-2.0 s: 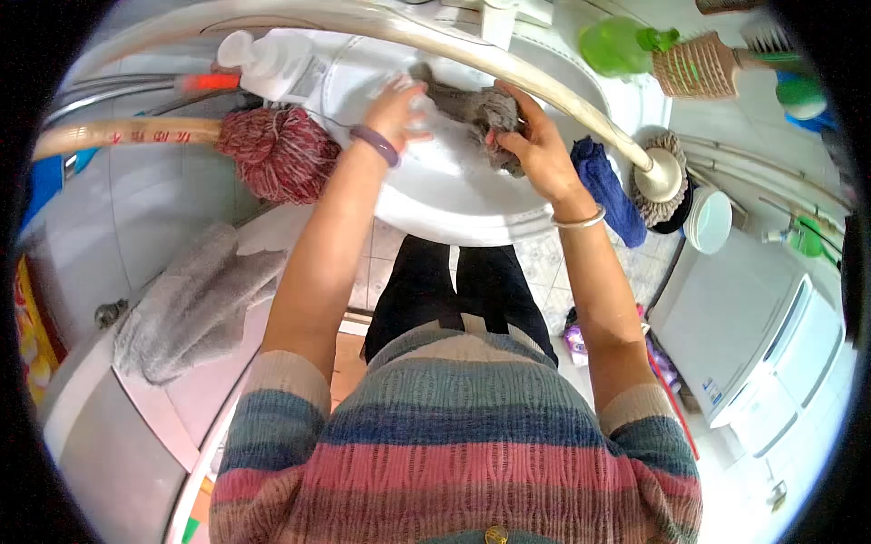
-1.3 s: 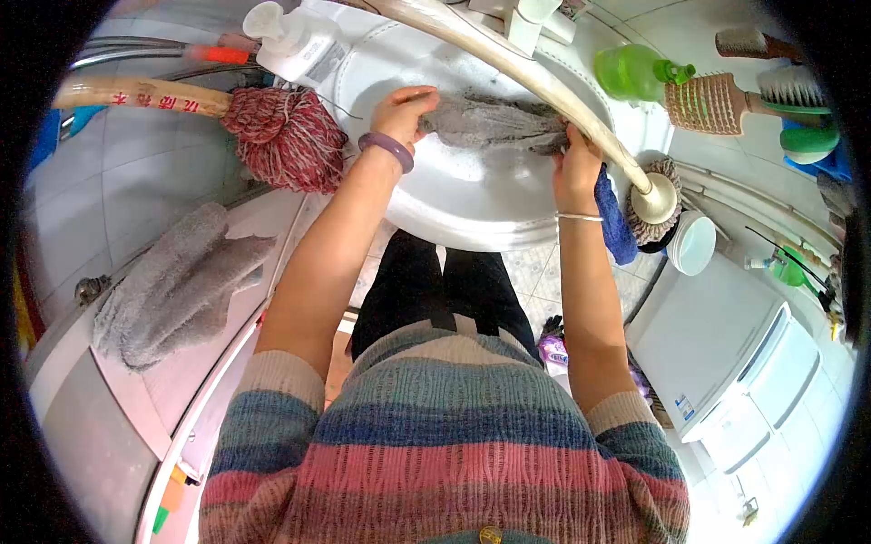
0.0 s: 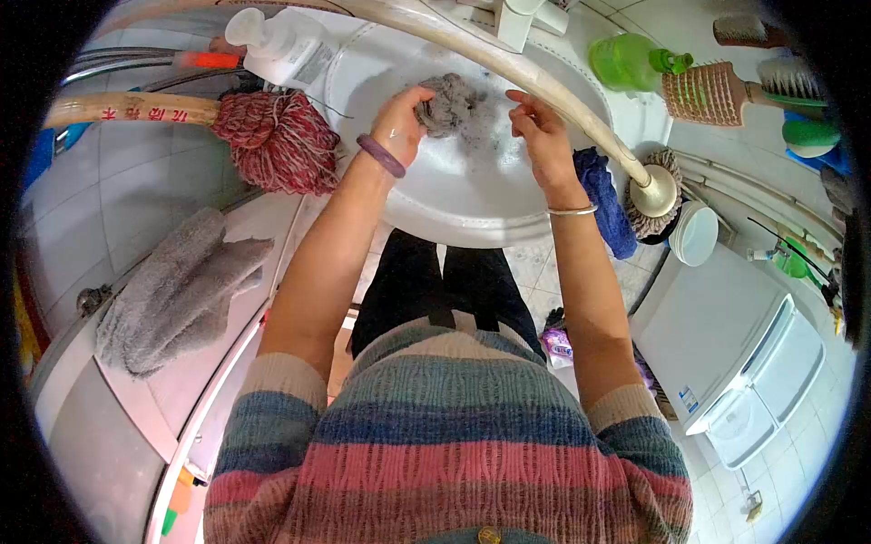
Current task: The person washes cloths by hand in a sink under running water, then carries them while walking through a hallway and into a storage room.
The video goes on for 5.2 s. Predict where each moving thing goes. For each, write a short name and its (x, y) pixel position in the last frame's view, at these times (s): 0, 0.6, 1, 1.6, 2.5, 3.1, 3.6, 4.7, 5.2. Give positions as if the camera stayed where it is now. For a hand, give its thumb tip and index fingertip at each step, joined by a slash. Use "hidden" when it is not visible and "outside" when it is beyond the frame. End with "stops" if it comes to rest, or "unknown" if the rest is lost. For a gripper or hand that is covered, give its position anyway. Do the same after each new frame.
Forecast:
small gray cloth: (448, 105) (453, 105) (447, 99) (454, 113) (478, 120) (480, 132) (460, 101) (438, 97) (463, 112)
left hand: (435, 88)/(449, 88) (409, 77)/(427, 70) (455, 102)/(440, 72) (394, 88)/(381, 84) (434, 86)/(436, 95) (424, 85)/(417, 78) (428, 72)/(401, 68) (412, 79)/(407, 87) (430, 65)/(455, 71)
right hand: (508, 115)/(507, 95) (507, 112)/(504, 109) (482, 118)/(482, 107) (540, 111)/(527, 106) (498, 110)/(484, 83) (555, 196)/(541, 168) (495, 134)/(510, 95) (469, 106)/(476, 82) (415, 140)/(412, 124)

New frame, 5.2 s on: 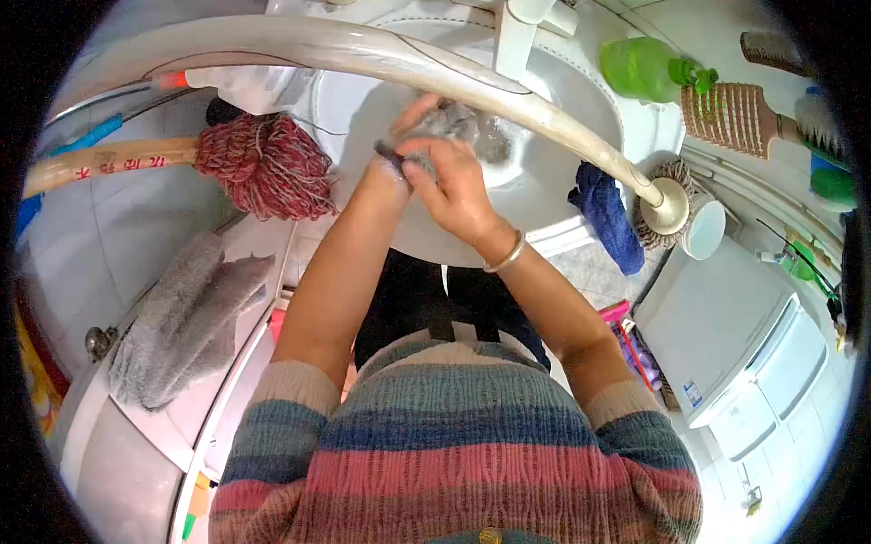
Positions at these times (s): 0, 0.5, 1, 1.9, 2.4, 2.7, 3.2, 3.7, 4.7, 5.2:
small gray cloth: (463, 131) (437, 115) (450, 126) (442, 114) (447, 130) (435, 117) (444, 128) (449, 116) (456, 122) (442, 127)
left hand: (424, 76)/(453, 79) (409, 85)/(406, 97) (421, 79)/(449, 83) (431, 82)/(452, 98) (437, 97)/(450, 98) (406, 89)/(402, 101) (421, 78)/(445, 82) (407, 87)/(410, 95) (424, 92)/(427, 101) (427, 80)/(456, 88)
right hand: (410, 169)/(407, 152) (474, 108)/(480, 91) (415, 162)/(416, 145) (440, 127)/(447, 104) (459, 105)/(454, 98) (472, 109)/(476, 99) (404, 170)/(405, 162) (478, 102)/(483, 85) (475, 93)/(481, 89) (432, 161)/(427, 151)

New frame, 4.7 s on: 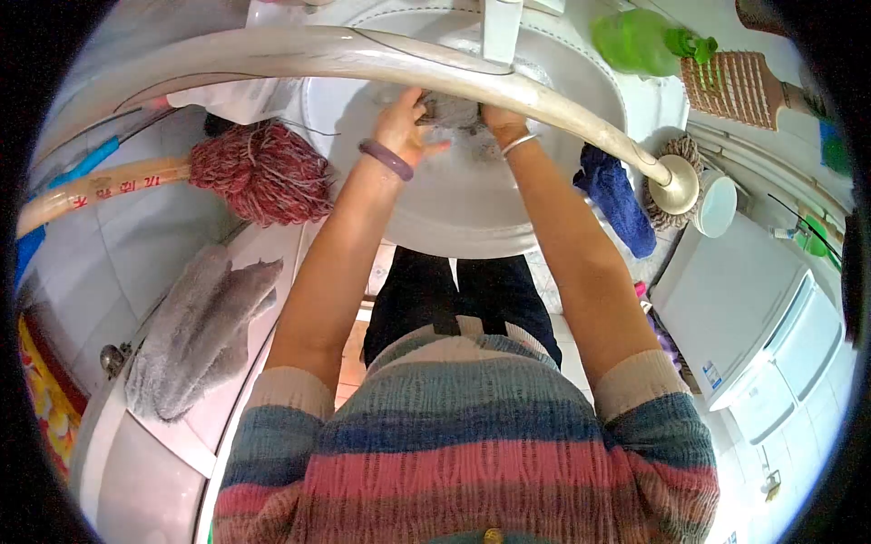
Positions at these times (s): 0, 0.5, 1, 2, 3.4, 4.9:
small gray cloth: (452, 112) (434, 118) (457, 124) (485, 124) (481, 140) (496, 184)
left hand: (415, 84)/(420, 92) (416, 72)/(448, 78) (437, 84)/(448, 82) (464, 99)/(476, 108) (468, 135)/(498, 153) (513, 251)/(505, 245)
right hand: (469, 81)/(475, 76) (425, 155)/(419, 144) (471, 86)/(475, 75) (507, 123)/(506, 92) (503, 87)/(485, 82) (438, 138)/(415, 153)

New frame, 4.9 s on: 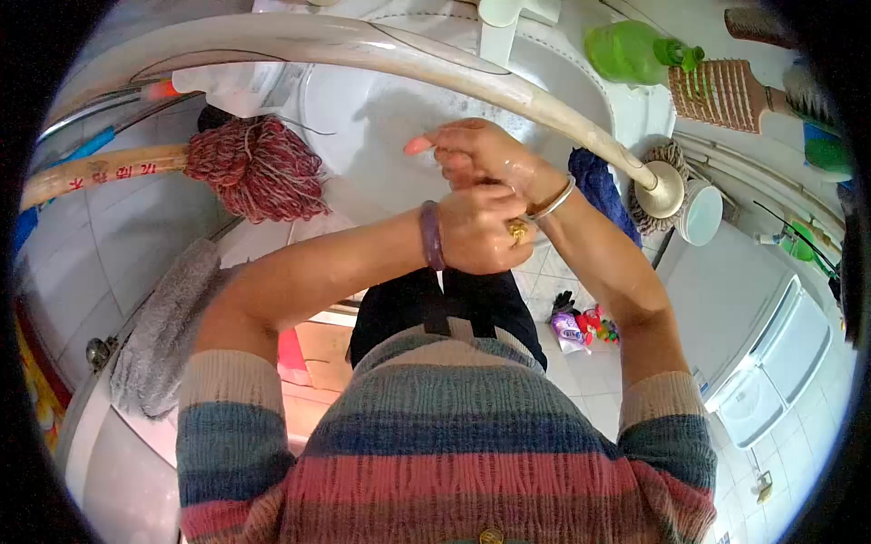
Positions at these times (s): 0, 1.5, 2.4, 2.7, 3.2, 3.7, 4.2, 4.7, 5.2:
small gray cloth: (487, 184) (345, 170) (341, 188) (339, 201) (327, 219) (330, 225) (325, 235) (336, 238) (344, 246)
metal drain stopper: hidden hidden hidden hidden (453, 123) (490, 139) (508, 137) (520, 138) (533, 146)
left hand: (503, 250)/(495, 244) (320, 156)/(332, 160) (266, 169)/(258, 182) (253, 185)/(249, 200) (242, 211)/(236, 223) (242, 219)/(234, 231) (237, 237)/(230, 246) (244, 236)/(235, 244) (249, 244)/(241, 249)
right hand: (433, 139)/(409, 153) (498, 105)/(497, 101) (458, 139)/(466, 143) (465, 102)/(465, 93) (482, 115)/(489, 97) (504, 130)/(512, 118) (519, 121)/(524, 109) stops

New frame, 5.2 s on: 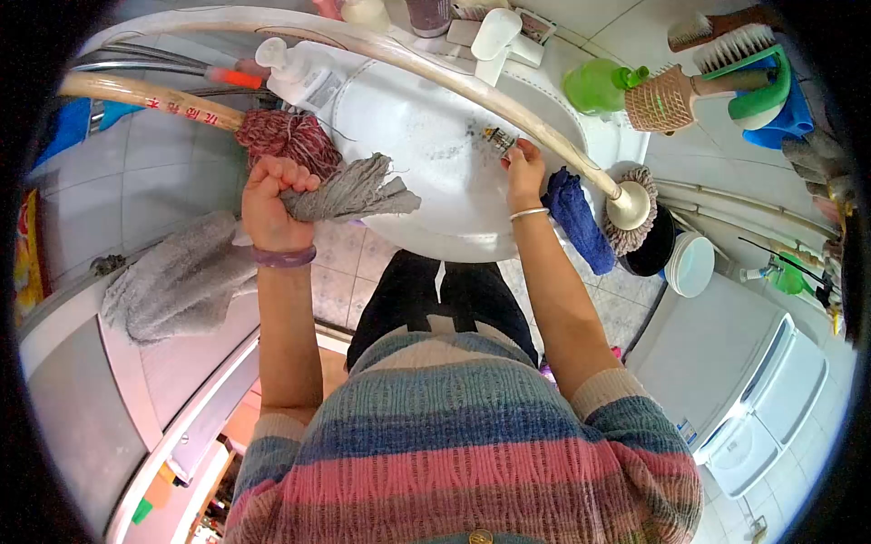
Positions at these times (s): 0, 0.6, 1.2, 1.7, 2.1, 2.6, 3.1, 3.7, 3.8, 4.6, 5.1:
small gray cloth: (350, 193) (355, 197) (357, 201) (356, 203) (357, 203) (357, 204) (349, 206) (339, 214) (340, 214) (329, 219) (324, 217)
metal drain stopper: (501, 141) (502, 138) (502, 138) (501, 137) (502, 138) (503, 138) (453, 156) stops
left hand: (282, 173)/(275, 176) (289, 173)/(279, 181) (293, 185)/(282, 187) (295, 186)/(282, 189) (296, 187)/(284, 190) (296, 188)/(284, 191) (288, 190)/(278, 192) (281, 200)/(273, 202) (285, 200)/(277, 201) (277, 210)/(271, 212) (273, 209)/(267, 211)
right hand: (512, 149)/(516, 140) (513, 147)/(516, 140) (514, 147)/(517, 140) (513, 146)/(516, 140) (513, 145)/(515, 139) (511, 147)/(515, 140) (476, 147)/(478, 137) (484, 74)/(470, 47) (466, 99)/(441, 96) (471, 94)/(456, 94) (485, 96)/(467, 97)

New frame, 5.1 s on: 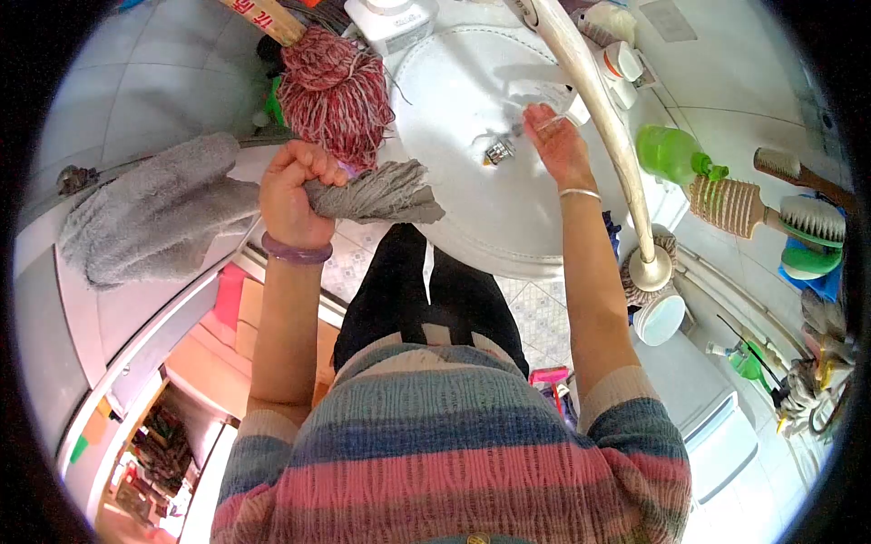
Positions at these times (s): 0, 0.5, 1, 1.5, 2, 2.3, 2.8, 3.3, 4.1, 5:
small gray cloth: (376, 194) (385, 196) (390, 195) (386, 195) (384, 192) (384, 192) (392, 188) (414, 185) hidden (411, 185)
metal drain stopper: (498, 152) (498, 152) (497, 154) (519, 132) (521, 168) (516, 164) (516, 164) (520, 146) (528, 117) (513, 128)
left hand: (312, 163)/(304, 164) (323, 164)/(314, 162) (331, 158)/(321, 158) (326, 159)/(317, 160) (322, 157)/(317, 158) (322, 158)/(316, 159) (331, 157)/(324, 153) (354, 147)/(349, 140) unknown
right hand: (563, 113)/(541, 105) (561, 105)/(535, 101) (493, 160)/(500, 135) (536, 124)/(525, 120) (518, 169)/(518, 155) (548, 118)/(533, 118) (558, 152)/(542, 147) (504, 155)/(531, 135) (540, 118)/(525, 117) (506, 144)/(520, 118)

